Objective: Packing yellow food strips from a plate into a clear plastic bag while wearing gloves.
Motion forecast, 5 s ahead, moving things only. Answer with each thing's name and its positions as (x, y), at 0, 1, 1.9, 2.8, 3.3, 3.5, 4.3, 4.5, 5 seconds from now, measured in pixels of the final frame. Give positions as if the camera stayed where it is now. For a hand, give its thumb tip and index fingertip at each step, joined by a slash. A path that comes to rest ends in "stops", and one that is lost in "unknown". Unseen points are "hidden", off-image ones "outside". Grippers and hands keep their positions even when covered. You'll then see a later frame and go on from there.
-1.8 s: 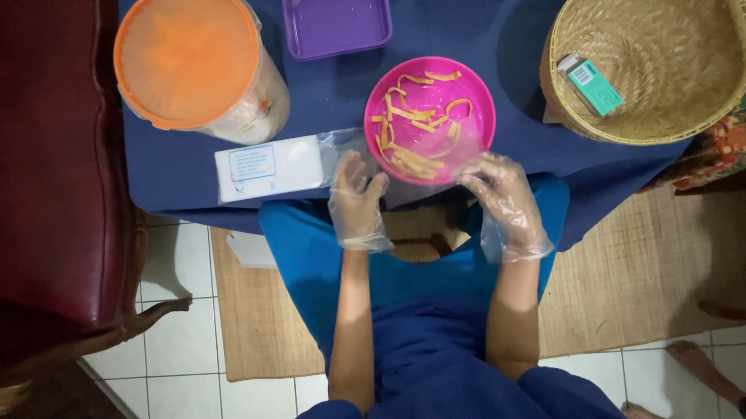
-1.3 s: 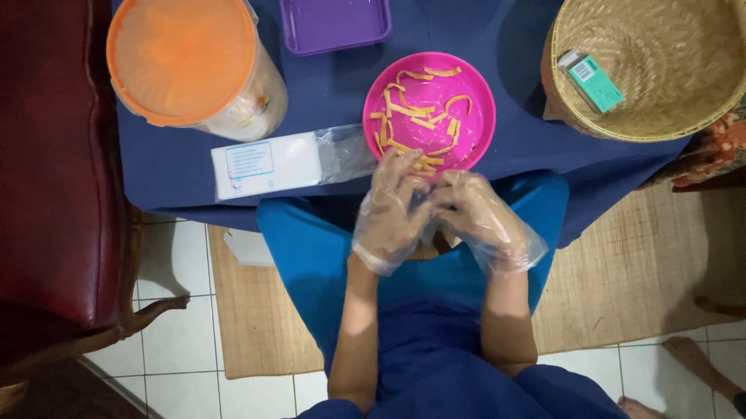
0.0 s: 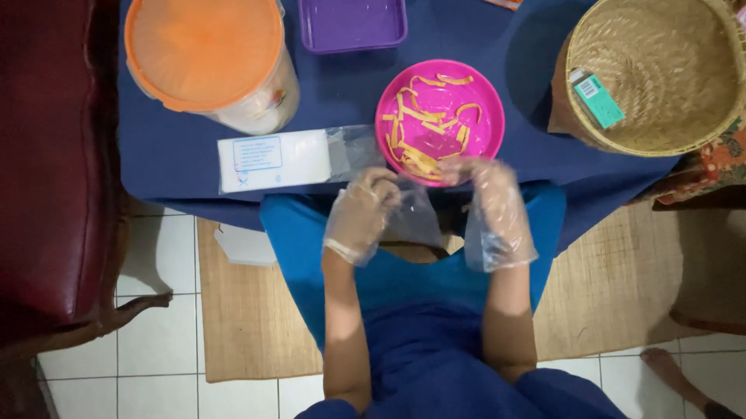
clear plastic bag: (408, 212) (385, 192) (393, 181) (398, 189) (387, 188) (386, 187) (406, 192) (416, 196) (423, 203)
flat yellow food strip: hidden hidden hidden hidden hidden hidden (442, 168) (440, 189) (430, 176)
left hand: (386, 207)/(392, 202) (384, 194)/(378, 202) (379, 179)/(379, 188) (393, 188)/(389, 198) (378, 187)/(378, 196) (382, 187)/(381, 196) (407, 194)/(402, 201) (421, 200)/(416, 203) (420, 203)/(419, 209)
right hand: (467, 166)/(440, 174) (447, 150)/(447, 151) (466, 174)/(470, 171) (445, 178)/(448, 165) (429, 164)/(424, 161) (427, 162)/(429, 156) (459, 173)/(473, 161) (452, 190)/(456, 173) (424, 218)/(424, 179)

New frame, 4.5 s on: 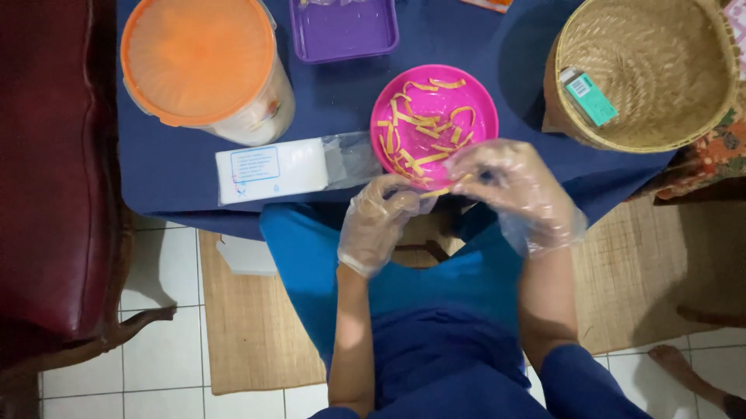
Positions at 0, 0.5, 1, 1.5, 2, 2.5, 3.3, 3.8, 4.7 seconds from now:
clear plastic bag: (413, 200) (419, 207) (442, 158) (444, 166) (441, 160) (451, 165) (428, 170) (374, 172) (396, 162)
flat yellow food strip: (435, 192) (425, 180) (417, 170) (408, 182) (419, 193) (443, 196) (412, 198) (377, 199) (389, 196)
left hand: (417, 203)/(413, 207) (417, 206)/(416, 213) (395, 196)/(360, 158) (393, 185)/(391, 176) (373, 179)/(371, 174) (420, 190)/(416, 176) (407, 193)/(392, 185) (368, 190)/(364, 191) (378, 189)/(365, 168)
right hand: (446, 192)/(450, 176) (420, 221)/(419, 183) (479, 158)/(506, 154) (479, 160)/(503, 149) (476, 158)/(496, 152) (495, 160)/(530, 167) (484, 173)/(516, 172) (440, 159)/(446, 151) (443, 174)/(448, 156)

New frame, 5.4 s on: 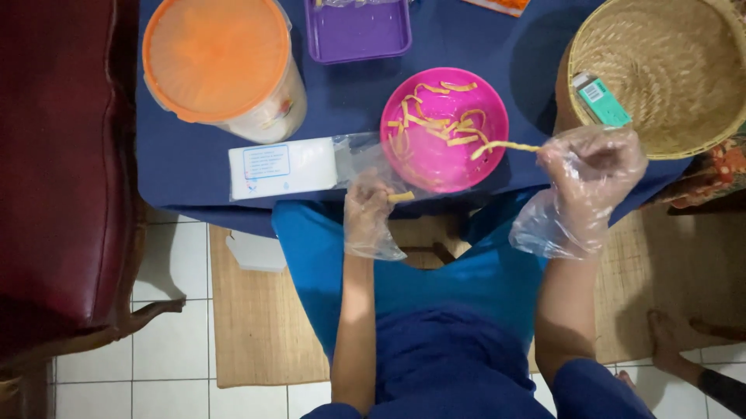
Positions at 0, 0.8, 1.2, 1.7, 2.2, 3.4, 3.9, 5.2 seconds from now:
clear plastic bag: (417, 165) (422, 167) (419, 167) (418, 162) (435, 146) (438, 158) (445, 161) (461, 164)
flat yellow food strip: (399, 198) (405, 197) (403, 192) (400, 185) (427, 182) (431, 181) (435, 188) (441, 185)
long hooked yellow food strip: (506, 145) (430, 177) (422, 174) (418, 167) (428, 163) (435, 176) (438, 182) (445, 179)
left hand: (382, 189)/(376, 170) (390, 183)/(379, 178) (386, 178)/(381, 184) (380, 178)/(377, 183) (384, 186)/(394, 179) (415, 181)/(403, 182) (422, 186)/(409, 185) (424, 178)/(409, 183)
right hand: (540, 144)/(586, 156) (451, 170)/(460, 169) (448, 168)/(453, 168) (445, 164)/(454, 161) (461, 132)/(463, 134) (451, 167)/(465, 145) (453, 181)/(479, 158) (469, 173)/(494, 152)

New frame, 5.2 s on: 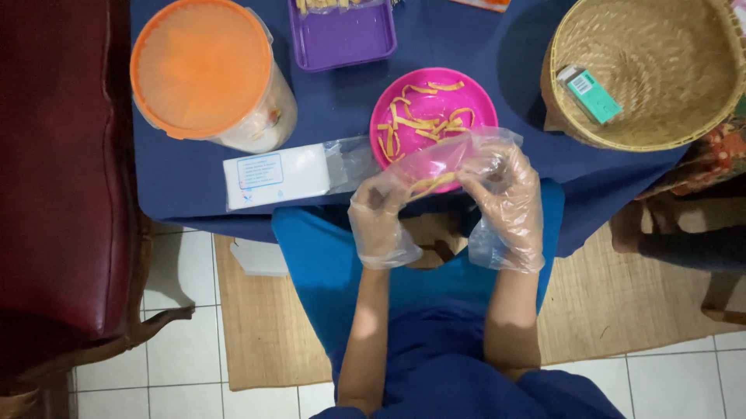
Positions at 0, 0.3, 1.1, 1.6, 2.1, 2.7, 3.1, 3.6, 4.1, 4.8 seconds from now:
clear plastic bag: (448, 165) (446, 166) (426, 155) (426, 154) (456, 146) (426, 155) (378, 150) (317, 150) (345, 126) (363, 144)
flat yellow food strip: (429, 187) (430, 190) (414, 180) (412, 180) (438, 176) (415, 184) (371, 179) (334, 178) (352, 164) (365, 179)
long hooked yellow food strip: (432, 182) (432, 184) (409, 176) (413, 176) (437, 171) (417, 179) (370, 175) (333, 174) (349, 160) (362, 174)
left hand: (412, 181)/(398, 186) (411, 182)/(400, 183) (391, 180)/(382, 174) (399, 183)/(391, 182) (362, 182)/(357, 182) (409, 188)/(398, 180) (355, 182)/(351, 185) (328, 190)/(332, 188) (338, 175)/(338, 179) (344, 181)/(343, 185)
right hand: (456, 175)/(480, 152) (451, 184)/(479, 156) (450, 159)/(463, 149) (432, 172)/(464, 121) (457, 157)/(461, 160) (427, 166)/(433, 163) (420, 171)/(430, 156) (427, 179)/(424, 176) (415, 183)/(420, 172) (439, 169)/(437, 166)

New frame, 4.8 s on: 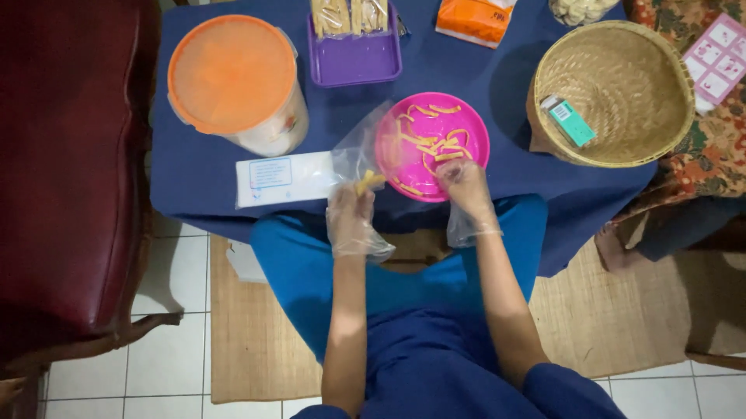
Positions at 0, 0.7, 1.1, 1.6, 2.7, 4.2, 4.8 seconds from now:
clear plastic bag: (368, 151) (392, 151) (426, 156) (428, 155) (425, 166) (417, 174) (420, 178)
flat yellow food strip: (368, 183) (382, 180) (403, 180) (410, 181) (424, 185) (420, 185) (418, 193)
long hooked yellow food strip: (366, 178) (381, 176) (402, 177) (409, 177) (419, 183) (419, 182) (416, 190)
long curved yellow food strip: (450, 156) (451, 155) (482, 123) (488, 132) (446, 158) (425, 178) (423, 186)
left hand: (349, 184)/(348, 187) (374, 183)/(361, 187) (393, 176)/(380, 182) (395, 175)/(385, 181) (414, 186)/(406, 183) (408, 187)/(399, 185) (408, 186)/(406, 182)
right hand: (436, 178)/(434, 175) (454, 167)/(448, 165) (500, 129)/(507, 134) (506, 135)/(513, 145) (463, 160)/(476, 161) (431, 182)/(445, 172) (434, 180)/(447, 175)

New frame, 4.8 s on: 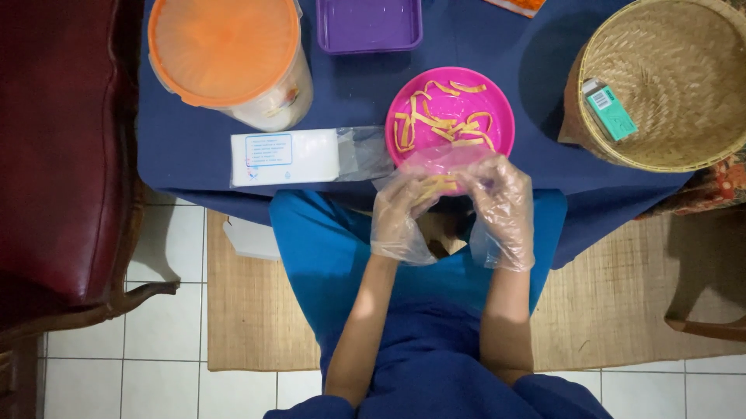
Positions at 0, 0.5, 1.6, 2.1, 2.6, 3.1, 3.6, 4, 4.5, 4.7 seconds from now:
clear plastic bag: (436, 171) (434, 172) (451, 156) (462, 152) (485, 123) (471, 139) (444, 128) (373, 113) (357, 118) (358, 117)
flat yellow food strip: (432, 189) (425, 193) (429, 181) (451, 177) (454, 164) (439, 179) (425, 164) (369, 155) (357, 158) (358, 156)
long hooked yellow food strip: (430, 185) (422, 188) (427, 177) (452, 173) (453, 161) (437, 175) (424, 160) (366, 151) (354, 154) (355, 152)
long curved yellow food strip: (438, 180) (431, 184) (434, 174) (456, 175) (466, 152) (445, 173) (433, 159) (375, 148) (362, 152) (363, 151)
left hand: (421, 179)/(419, 173) (406, 175)/(413, 172) (414, 181)/(406, 169) (428, 189)/(412, 179) (431, 171)/(418, 155) (422, 178)/(419, 168) (405, 168)/(400, 168) (355, 162)/(357, 157) (341, 166)/(350, 157) (344, 164)/(352, 155)
right hand: (452, 177)/(467, 172) (450, 179)/(474, 170) (499, 160)/(530, 152) (423, 179)/(435, 165) (448, 151)/(465, 121) (451, 169)/(460, 156) (486, 155)/(528, 123) (499, 155)/(507, 139) (492, 138)/(488, 135) (488, 147)/(490, 141)

